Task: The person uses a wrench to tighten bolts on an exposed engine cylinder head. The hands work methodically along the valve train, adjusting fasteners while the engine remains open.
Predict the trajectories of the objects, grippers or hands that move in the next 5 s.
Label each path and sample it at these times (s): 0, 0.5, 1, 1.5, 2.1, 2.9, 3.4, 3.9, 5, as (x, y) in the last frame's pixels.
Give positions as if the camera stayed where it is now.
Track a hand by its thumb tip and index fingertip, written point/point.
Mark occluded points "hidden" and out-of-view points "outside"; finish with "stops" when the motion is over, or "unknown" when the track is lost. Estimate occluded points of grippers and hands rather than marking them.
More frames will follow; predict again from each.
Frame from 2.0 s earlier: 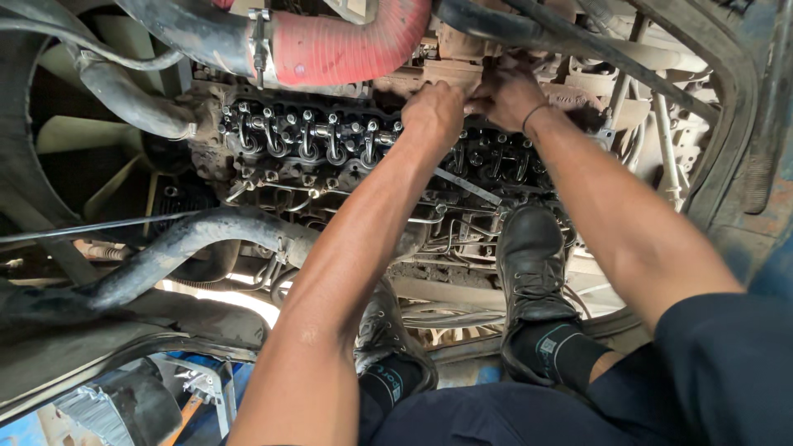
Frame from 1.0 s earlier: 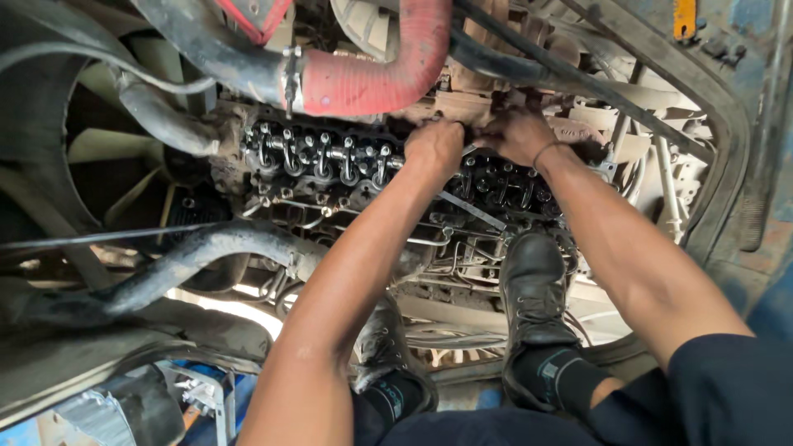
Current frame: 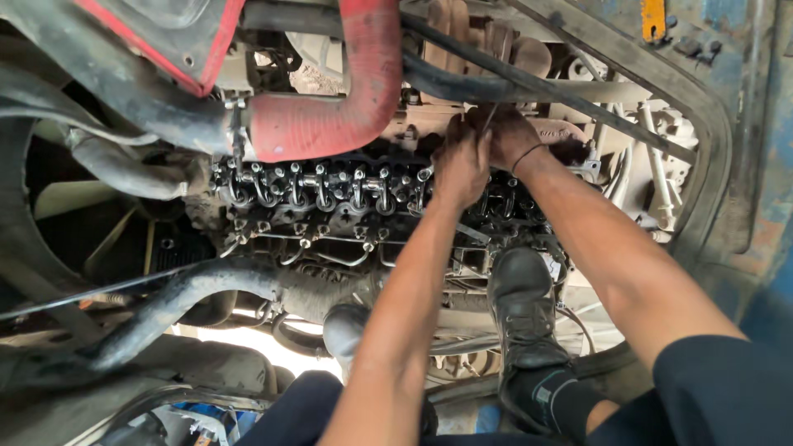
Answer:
thin screwdriver: (487, 121) (503, 148) (488, 152) (495, 125) (441, 232) (318, 314) (295, 366) (290, 367) (299, 379)
silver combination wrench: hidden hidden hidden hidden (448, 197) (388, 237) (396, 206) (410, 148) (410, 148)
flat metal feeler gauge: (470, 232) (470, 232) (470, 232) (470, 232) (470, 232) (470, 232) (470, 232) (470, 232) (438, 230)
left hand: (488, 135)/(475, 126) (502, 164)/(495, 165) (487, 166)/(478, 164) (496, 146)/(489, 141) (433, 247)/(414, 243) (312, 330)/(289, 344) (286, 386)/(264, 392) (283, 399)/(279, 405) (291, 394)/(281, 407)
right hand: (473, 141)/(469, 127) (502, 164)/(491, 147) (508, 142)/(501, 133) (502, 143)/(494, 128) (493, 171)/(496, 160) (454, 199)/(473, 205) (567, 14)/outside (456, 142)/(455, 143) (455, 243)/(467, 234)

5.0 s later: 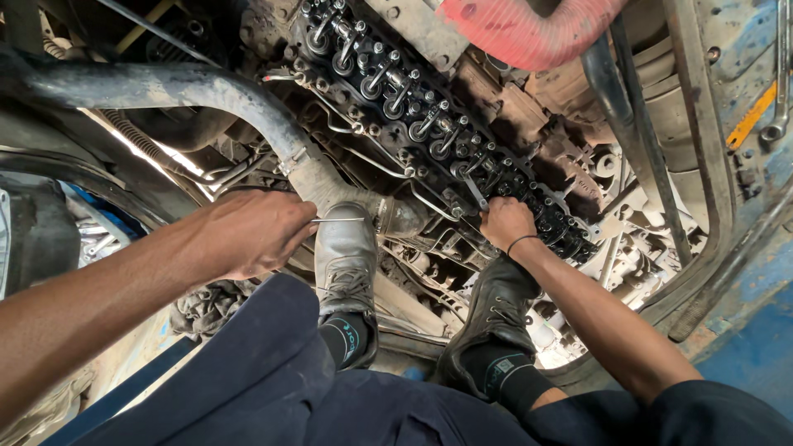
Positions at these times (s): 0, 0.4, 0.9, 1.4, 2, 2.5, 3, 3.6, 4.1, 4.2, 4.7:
thin screwdriver: (330, 221) (331, 217) (333, 212) (322, 211) (323, 208) (323, 209) (325, 204) (333, 208) stops
flat metal feeler gauge: (477, 195) (475, 192) (474, 188) (471, 186) (470, 183) (472, 181) (468, 181) (472, 181) (475, 185) stops
left hand: (316, 229)/(287, 235) (320, 224)/(291, 230) (322, 223)/(291, 234) (310, 224)/(282, 230) (305, 223)/(281, 227) (308, 218)/(283, 226) (301, 213)/(282, 228) (319, 221)/(293, 224) stops
right hand: (483, 214)/(495, 215) (477, 209)/(487, 207) (477, 207)/(488, 203) (471, 205)/(484, 200) (470, 201)/(483, 200) (475, 198)/(492, 202) (469, 196)/(476, 205) (472, 199)/(487, 204) (474, 202)/(488, 205) stops

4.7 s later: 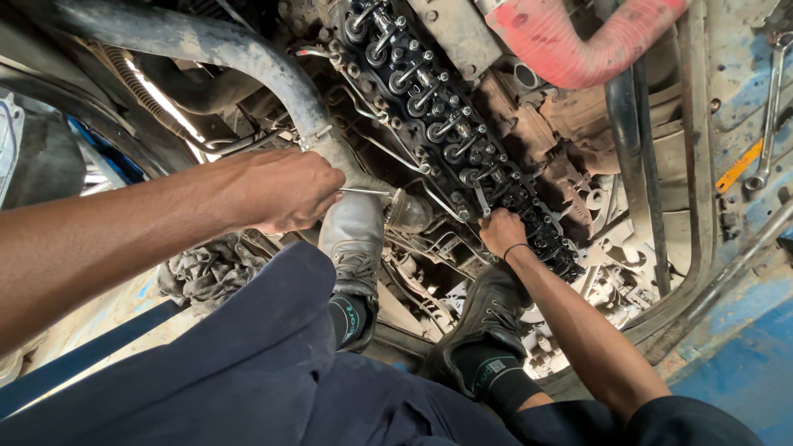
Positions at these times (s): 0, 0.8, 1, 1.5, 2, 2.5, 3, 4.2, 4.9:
thin screwdriver: (357, 191) (357, 188) (360, 191) (360, 188) (364, 181) (352, 175) (346, 172) (361, 163) (350, 165)
flat metal feeler gauge: (482, 202) (481, 199) (478, 195) (485, 205) (483, 206) hidden hidden (758, 145) (758, 145)
left hand: (340, 200)/(311, 200) (336, 198)/(307, 202) (344, 202)/(316, 197) (344, 201)/(312, 194) (338, 191)/(317, 192) (333, 186)/(308, 186) (327, 180)/(302, 179) (342, 172)/(313, 175) (337, 172)/(306, 173)
right hand: (480, 218)/(493, 221) (482, 217)/(494, 219) (480, 214)/(490, 217) (483, 220)/(499, 221) (486, 232)/(504, 225) (690, 164)/(689, 164) (780, 152)/(778, 154) (485, 184)/(477, 180) (490, 185)/(478, 176)

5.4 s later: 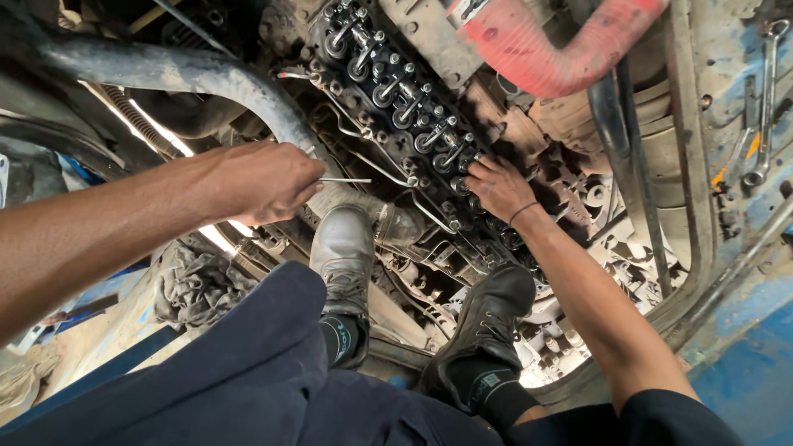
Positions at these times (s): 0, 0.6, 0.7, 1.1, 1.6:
flat metal feeler gauge: (746, 129) (746, 129) (761, 134) (615, 173) (478, 210)
right hand: (481, 191)/(472, 187) (758, 146)/(790, 148) (752, 152)/(781, 153) (628, 183)/(630, 172) (486, 228)/(498, 220)

